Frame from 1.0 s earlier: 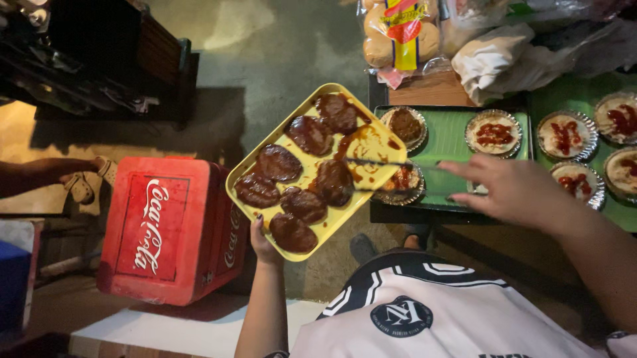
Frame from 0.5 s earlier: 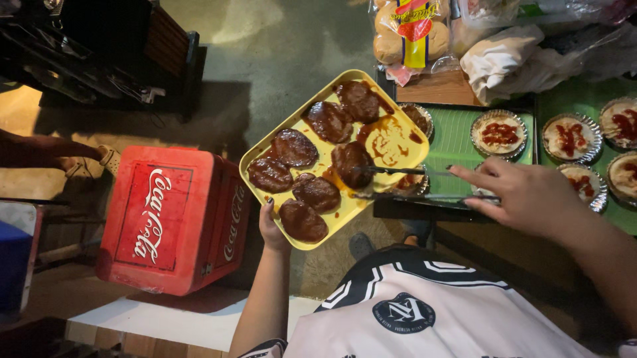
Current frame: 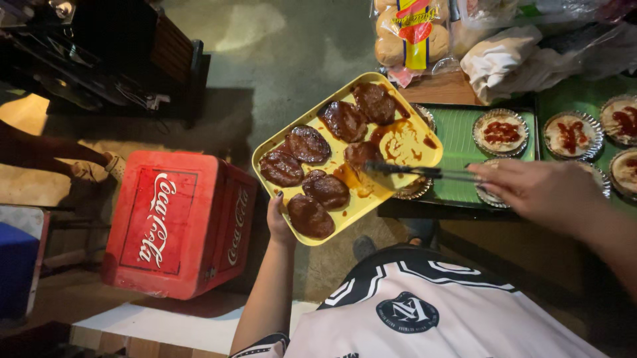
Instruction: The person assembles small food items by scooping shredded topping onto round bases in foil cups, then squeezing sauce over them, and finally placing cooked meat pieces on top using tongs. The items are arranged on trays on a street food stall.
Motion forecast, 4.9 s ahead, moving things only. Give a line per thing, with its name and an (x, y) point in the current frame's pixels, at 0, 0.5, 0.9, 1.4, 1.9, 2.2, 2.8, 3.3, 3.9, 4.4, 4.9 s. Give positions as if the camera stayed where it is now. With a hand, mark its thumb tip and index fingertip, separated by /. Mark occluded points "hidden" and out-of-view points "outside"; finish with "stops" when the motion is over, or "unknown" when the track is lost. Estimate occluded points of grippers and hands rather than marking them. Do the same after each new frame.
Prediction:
yellow plastic tray: (346, 158) (334, 165) (292, 172) (301, 171) (316, 164) (337, 155) (375, 147) (384, 153) (401, 152) (415, 163) (412, 164)
black-tipped metal tongs: (438, 174) (476, 146) (469, 179) (470, 186) (452, 191) (486, 155) (451, 175) (439, 186) (471, 185) (458, 190) (507, 187)
sauced meat patty: (363, 159) (397, 137) (404, 168) (408, 173) (409, 175) (409, 175) hidden hidden hidden hidden hidden
sauced meat patty: (326, 189) (321, 194) (284, 202) (294, 201) (305, 196) (325, 189) (367, 166) (375, 168) (392, 164) (406, 170) (441, 166)
left hand: (279, 195)/(290, 181) (278, 201)/(290, 185) (246, 215)/(258, 197) (252, 214)/(264, 198) (262, 207)/(275, 191) (278, 199)/(293, 185) (309, 186)/(321, 172) (308, 188)/(320, 171) (325, 181)/(336, 163) (328, 185)/(340, 174) (327, 182)/(338, 171)
right hand: (484, 192)/(469, 169) (529, 171)/(517, 151) (509, 202)/(496, 187) (498, 206)/(493, 193) (476, 209)/(474, 194) (509, 192)/(506, 165) (485, 212)/(477, 171) (489, 204)/(471, 178) (533, 210)/(515, 172) (517, 213)/(497, 185) (552, 220)/(538, 205)

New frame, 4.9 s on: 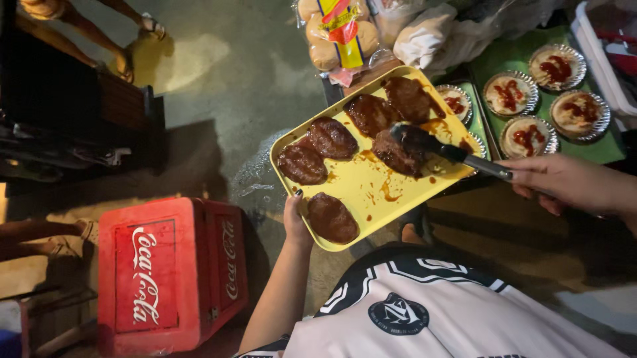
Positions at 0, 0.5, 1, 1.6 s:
yellow plastic tray: (373, 157) (367, 149) (368, 146) (375, 137)
black-tipped metal tongs: (463, 157) (515, 136) (475, 179) (498, 141)
sauced meat patty: (399, 153) (407, 92) (416, 143) (425, 113)
left hand: (297, 195)/(305, 182) (296, 194)/(306, 178) (305, 195)/(316, 178) (316, 178)/(328, 164)
right hand: (509, 179)/(495, 167) (557, 180)/(556, 149) (505, 213)/(500, 184) (539, 165)/(518, 152)

